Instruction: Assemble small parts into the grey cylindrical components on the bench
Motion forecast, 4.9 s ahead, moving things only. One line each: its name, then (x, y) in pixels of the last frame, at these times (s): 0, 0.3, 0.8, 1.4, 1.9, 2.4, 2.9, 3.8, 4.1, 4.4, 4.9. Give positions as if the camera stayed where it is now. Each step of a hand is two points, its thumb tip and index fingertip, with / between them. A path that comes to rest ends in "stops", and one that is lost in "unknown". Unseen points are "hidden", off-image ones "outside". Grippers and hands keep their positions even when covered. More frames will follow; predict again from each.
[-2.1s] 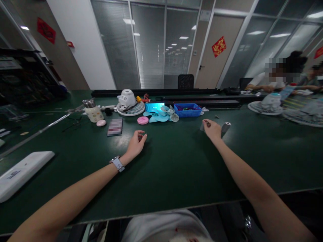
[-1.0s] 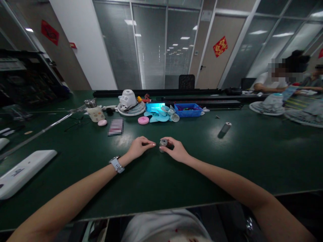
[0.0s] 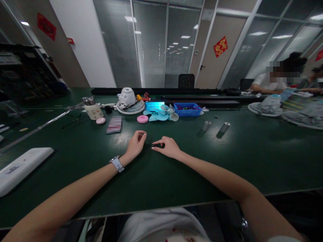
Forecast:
grey metal cylinder: (206, 126) (206, 126) (206, 126) (206, 126) (206, 126) (209, 124) (163, 143) (161, 142) (180, 129) (214, 126) (211, 127)
small dark screw: (152, 146) hidden hidden hidden hidden hidden hidden (159, 137) (157, 141) (156, 145) hidden
left hand: (146, 134)/(145, 134) (147, 135)/(146, 134) (147, 135)/(146, 134) (147, 136)/(146, 133) (147, 136)/(146, 134) (147, 136)/(146, 133) (162, 143)/(162, 142) (157, 137)/(158, 137) (156, 146)/(157, 145) (151, 136)/(152, 135) (148, 134)/(148, 134)
right hand: (152, 148)/(153, 144) (150, 150)/(151, 144) (208, 118)/(207, 117) (209, 119)/(208, 120) (209, 121)/(207, 121) (203, 123)/(207, 120) (159, 147)/(159, 139) (158, 150)/(157, 141) (177, 131)/(178, 126) (209, 125)/(213, 125) (156, 147)/(155, 138)

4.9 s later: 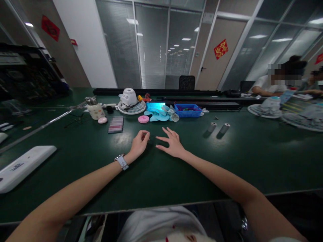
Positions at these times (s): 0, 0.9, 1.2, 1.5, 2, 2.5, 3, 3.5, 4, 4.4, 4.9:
grey metal cylinder: (212, 127) (212, 127) (212, 127) (212, 127) (187, 127) (162, 144) (161, 144) (211, 128) (209, 129) stops
left hand: (149, 134)/(149, 134) (150, 135)/(149, 134) (150, 135)/(150, 135) (151, 136)/(150, 135) (157, 139)/(156, 136) (163, 142)/(163, 141) (155, 141)/(155, 142) (157, 144)/(157, 145) (148, 133)/(150, 134) (150, 134)/(149, 136) (151, 135)/(150, 136)
right hand: (157, 147)/(156, 137) (213, 121)/(214, 122) (214, 120)/(216, 121) (214, 121)/(215, 122) (182, 129)/(184, 126) (157, 151)/(158, 145) (157, 151)/(157, 143) (206, 126)/(210, 127) (162, 142)/(161, 134) (163, 139)/(162, 139) (212, 123)/(212, 123)

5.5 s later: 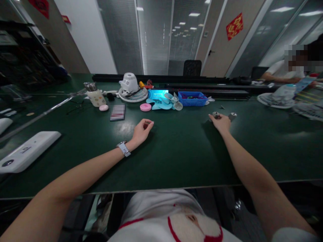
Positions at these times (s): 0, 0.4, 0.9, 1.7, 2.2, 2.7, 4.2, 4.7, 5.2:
grey metal cylinder: (215, 116) (166, 129) (164, 131) (210, 111) (217, 115) stops
left hand: (153, 123)/(152, 124) (164, 130)/(165, 123) (163, 124)/(164, 126) (156, 126)/(156, 128) (155, 124)/(154, 125) (149, 120)/(151, 124) (152, 122)/(153, 126) stops
right hand: (209, 115)/(213, 116) (162, 132)/(162, 129) (159, 137)/(160, 133) (204, 110)/(207, 111) (196, 112)/(201, 104) (162, 136)/(155, 137) (221, 109)/(219, 108) (220, 110)/(219, 108) (212, 115)/(216, 113)

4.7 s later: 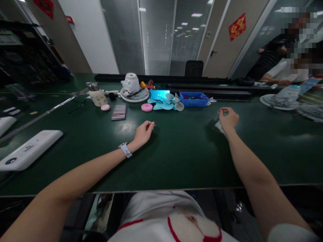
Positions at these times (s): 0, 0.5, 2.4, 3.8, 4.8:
grey metal cylinder: (218, 116) (220, 115) (210, 113) stops
left hand: (154, 123)/(155, 126) (154, 123)/(155, 127) (160, 134)/(161, 129) (140, 117)/(142, 121) (145, 118)/(145, 122)
right hand: (222, 111)/(221, 109) (214, 116)/(218, 114) (204, 112)/(207, 110) (145, 138)/(146, 130) (213, 110)/(212, 109)

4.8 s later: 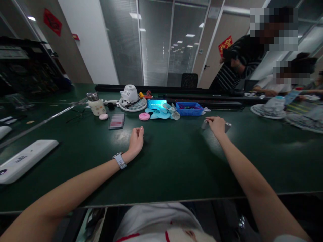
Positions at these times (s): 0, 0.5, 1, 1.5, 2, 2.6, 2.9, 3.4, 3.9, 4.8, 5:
grey metal cylinder: (205, 124) (205, 124) (206, 124) (164, 143) (164, 144) (208, 122) stops
small dark screw: hidden hidden hidden hidden (160, 142) (156, 148) stops
left hand: (142, 127)/(143, 131) (144, 128)/(144, 131) (144, 128)/(144, 131) (161, 140)/(163, 136) (158, 142)/(159, 141) (149, 133)/(150, 134) (146, 131)/(147, 133) (146, 132)/(147, 134) stops
right hand: (207, 119)/(206, 118) (205, 121)/(205, 119) (202, 124)/(205, 123) (160, 150)/(160, 142) (160, 151)/(160, 143) (202, 122)/(206, 120) (201, 123)/(215, 115) (157, 154)/(151, 152) (184, 129)/(179, 127) (210, 119)/(206, 117) (210, 118)/(207, 117)

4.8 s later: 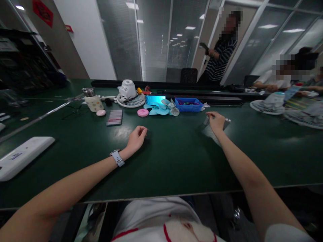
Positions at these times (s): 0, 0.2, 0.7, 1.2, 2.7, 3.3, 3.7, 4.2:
grey metal cylinder: (207, 121) (207, 121) (207, 121) (208, 120) (168, 137) (205, 119) stops
left hand: (146, 129)/(146, 130) (146, 129)/(146, 130) (146, 130)/(147, 131) (147, 130)/(147, 131) (155, 145)/(156, 142) (150, 133)/(151, 134) (147, 130)/(148, 131) (147, 130)/(148, 131)
right hand: (209, 114)/(205, 113) (209, 114)/(206, 112) (205, 117)/(206, 113) (204, 119)/(209, 118) (165, 141)/(165, 132) (200, 119)/(208, 115) (157, 151)/(151, 140) (184, 121)/(180, 119)

